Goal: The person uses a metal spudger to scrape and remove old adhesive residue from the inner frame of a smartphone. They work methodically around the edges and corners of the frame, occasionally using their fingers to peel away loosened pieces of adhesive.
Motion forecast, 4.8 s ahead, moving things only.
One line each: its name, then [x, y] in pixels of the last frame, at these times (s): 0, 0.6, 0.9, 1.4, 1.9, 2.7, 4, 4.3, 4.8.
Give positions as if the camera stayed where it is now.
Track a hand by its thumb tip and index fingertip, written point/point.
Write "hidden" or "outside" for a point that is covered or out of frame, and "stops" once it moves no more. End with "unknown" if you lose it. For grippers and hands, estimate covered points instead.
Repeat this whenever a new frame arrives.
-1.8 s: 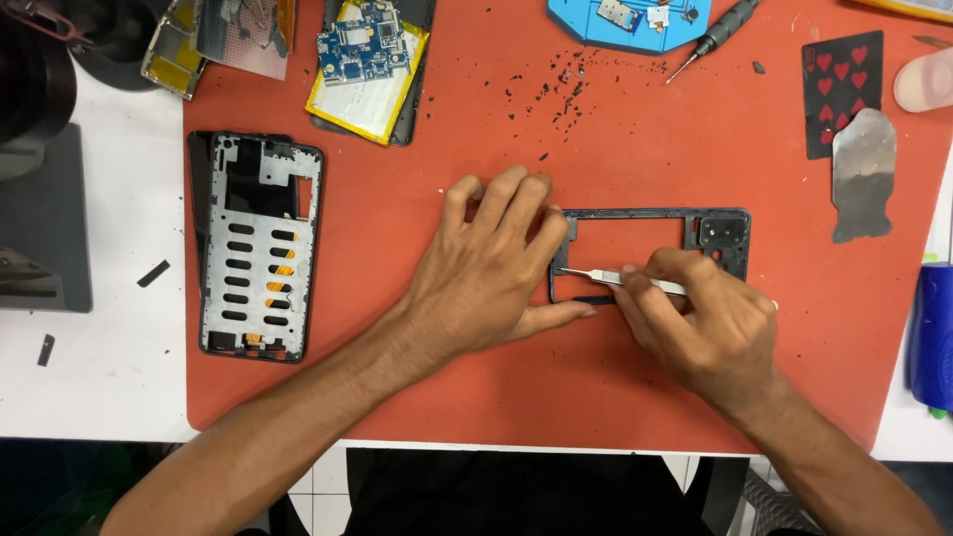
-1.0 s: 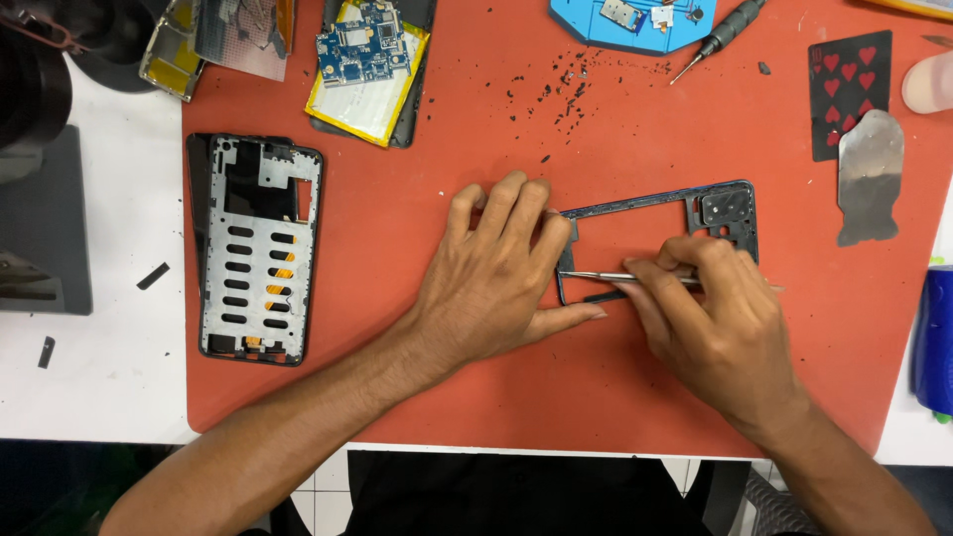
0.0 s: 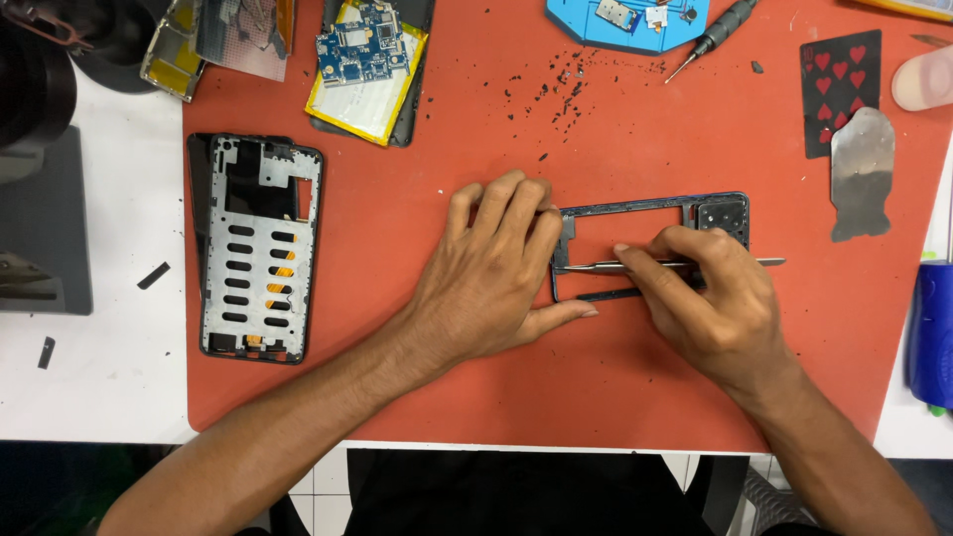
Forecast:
dark plastic smartphone inner frame: [649, 246] [647, 256] [648, 259] [647, 259] [645, 277] [658, 290] [648, 286] [640, 298] [578, 333]
metal tweezers used as a spudger: [673, 265] [670, 263] [669, 268] [674, 279] [677, 273] [680, 306] [740, 246] [722, 263] [702, 291]
left hand: [597, 313]/[545, 227] [584, 319]/[540, 223] [557, 318]/[546, 212] [556, 315]/[551, 215] [534, 321]/[556, 220] [578, 295]/[571, 297] [556, 200]/[532, 192] [603, 290]/[547, 243] [595, 274]/[615, 237]
right hand: [637, 251]/[624, 248] [617, 266]/[614, 248] [616, 256]/[610, 254] [629, 259]/[655, 282] [616, 261]/[620, 262] [598, 299]/[612, 307] [635, 246]/[656, 219] [633, 260]/[653, 249] [611, 298]/[625, 248]

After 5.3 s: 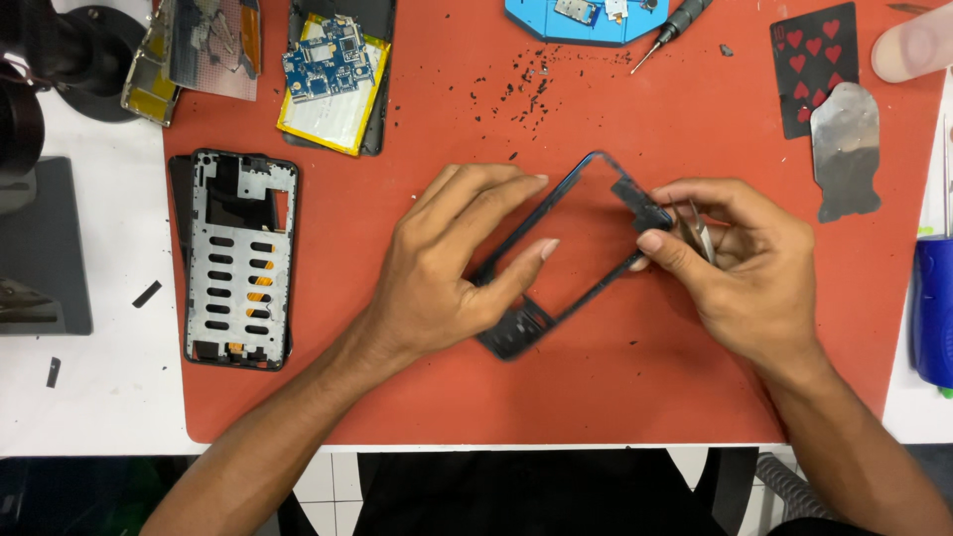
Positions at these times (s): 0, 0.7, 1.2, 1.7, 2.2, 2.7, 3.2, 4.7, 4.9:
dark plastic smartphone inner frame: [566, 256] [495, 258] [485, 249] [487, 251] [487, 250] [486, 250] [480, 244] [467, 233] [464, 234]
metal tweezers used as a spudger: [706, 246] [702, 250] [701, 259] [705, 281] [697, 276] [685, 275] [687, 276] [670, 263] [667, 269]
left hand: [551, 240]/[541, 181] [513, 311]/[568, 242] [485, 295]/[594, 259] [551, 291]/[574, 266] [550, 293]/[572, 265] [553, 290]/[576, 263] [549, 277]/[549, 255] [539, 257]/[545, 255] [538, 256]/[542, 254]
right hand: [643, 237]/[660, 198] [642, 252]/[620, 223] [628, 279]/[632, 269] [628, 288]/[632, 283] [620, 285]/[629, 286] [615, 289]/[621, 284] [615, 277]/[617, 271] [614, 252]/[612, 238] [619, 242]/[617, 256]

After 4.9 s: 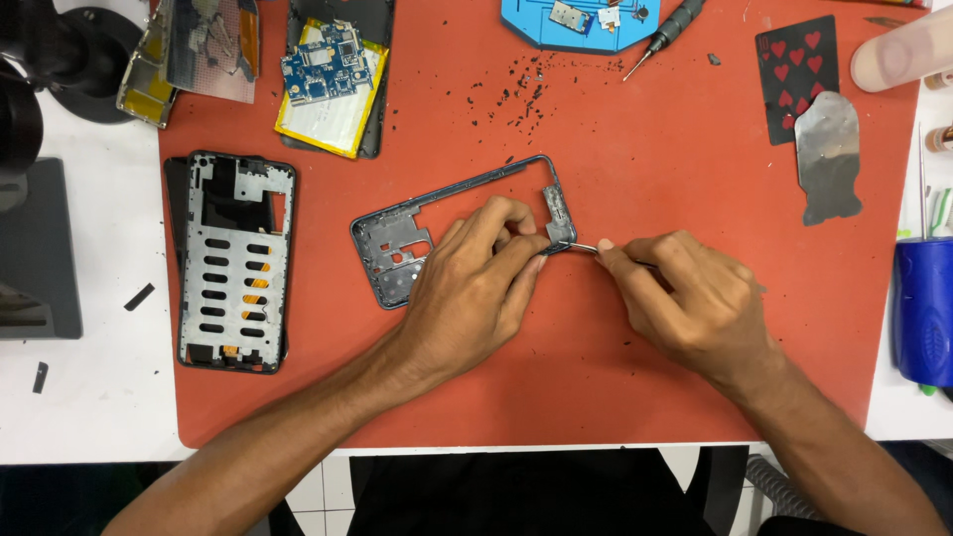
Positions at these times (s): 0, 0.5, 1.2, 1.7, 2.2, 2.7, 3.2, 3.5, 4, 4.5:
dark plastic smartphone inner frame: [463, 232] [463, 231] [464, 232] [480, 233] [480, 233] [481, 236] [478, 234] [478, 234] [479, 236] [484, 242]
metal tweezers used as a spudger: [663, 266] [662, 269] [660, 256] [671, 252] [668, 243] [670, 243] [668, 242] [666, 240] [668, 247] [686, 237]
left hand: [536, 254]/[541, 252] [537, 250]/[534, 253] [538, 239]/[522, 256] [527, 265]/[545, 240] [537, 255]/[549, 226] [539, 254]/[557, 182] [535, 249]/[566, 191] [533, 250]/[566, 192] [539, 257]/[573, 196] [538, 267]/[580, 213]
right hand: [616, 240]/[613, 254] [627, 237]/[654, 272] [607, 234]/[634, 240] [615, 228]/[642, 218] [635, 217]/[641, 227] [615, 227]/[629, 227] [625, 221]/[641, 234] [616, 222]/[636, 225] [624, 222]/[648, 246] [641, 211]/[662, 255]

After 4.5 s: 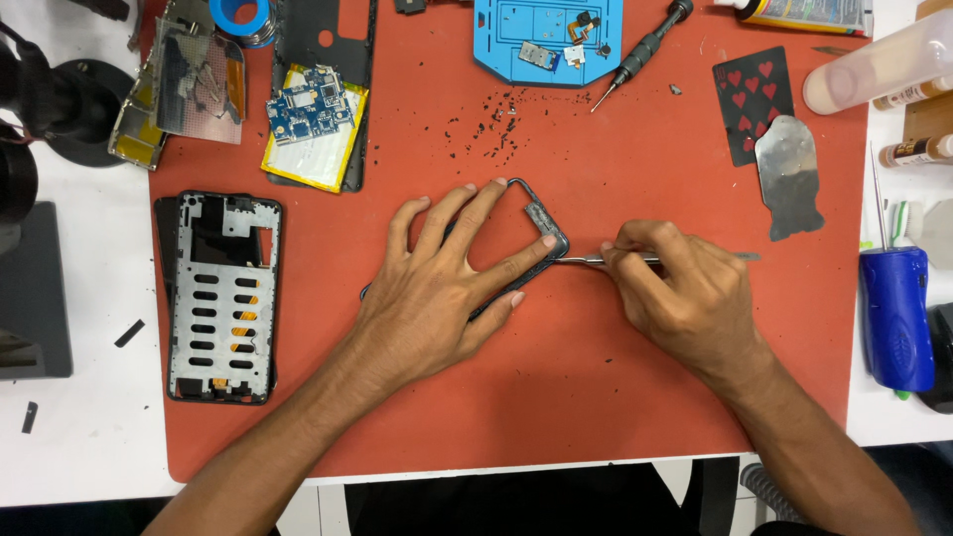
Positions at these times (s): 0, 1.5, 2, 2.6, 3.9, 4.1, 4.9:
metal tweezers used as a spudger: [657, 259] [627, 279] [635, 283] [644, 278] [643, 281] [645, 278] [655, 255]
right hand: [613, 235]/[635, 276] [579, 270]/[580, 251] [595, 268]/[583, 248] [595, 257]/[589, 255] [572, 262]/[592, 240] [591, 256]/[604, 263] [603, 238]/[615, 266]

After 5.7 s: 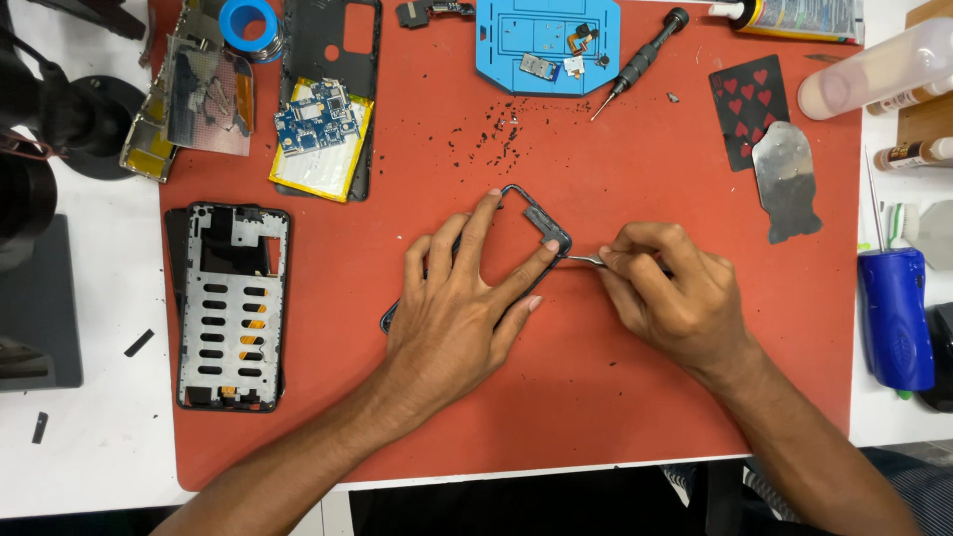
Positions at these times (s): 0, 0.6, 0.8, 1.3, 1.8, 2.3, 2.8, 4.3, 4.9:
dark plastic smartphone inner frame: [475, 278] [491, 314] [491, 314] [491, 316] [491, 317] [488, 320] [492, 318] stops
metal tweezers used as a spudger: [651, 268] [656, 285] [639, 310] [627, 325] [625, 326] [609, 310] [622, 329] [622, 329] [635, 280]
left hand: [534, 296]/[555, 243] [551, 348]/[561, 271] [555, 318]/[558, 285] [534, 332]/[524, 335] [533, 335]/[520, 341] [519, 320]/[515, 324] [530, 343]/[525, 339] [510, 306]/[510, 299] [496, 228]/[480, 240]
right hand: [606, 246]/[623, 266] [592, 279]/[594, 277] [575, 307]/[603, 322] [561, 326]/[598, 343] [561, 321]/[600, 342] [564, 301]/[558, 307] [560, 327]/[556, 322] [574, 318]/[553, 312] [579, 274]/[577, 246]

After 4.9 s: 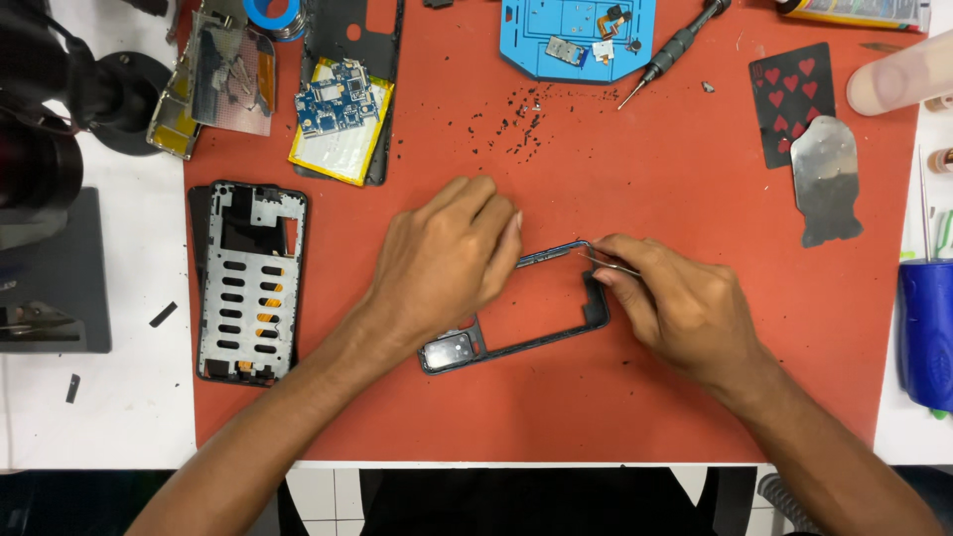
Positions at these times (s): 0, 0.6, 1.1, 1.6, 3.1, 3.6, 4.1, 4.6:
metal tweezers used as a spudger: [655, 278] [685, 261] [685, 273] [692, 267] [701, 290] [690, 294] stops
left hand: [513, 218]/[496, 229] [576, 231]/[591, 195] [604, 242]/[607, 236] [536, 158]/[531, 160] [564, 337]/[586, 273] stops
right hand: [596, 269]/[597, 240] [639, 238]/[626, 225] [636, 248]/[623, 237] [642, 243]/[635, 231] [644, 314]/[639, 305] [641, 315]/[623, 307] [636, 312]/[621, 305] [630, 310]/[633, 317]

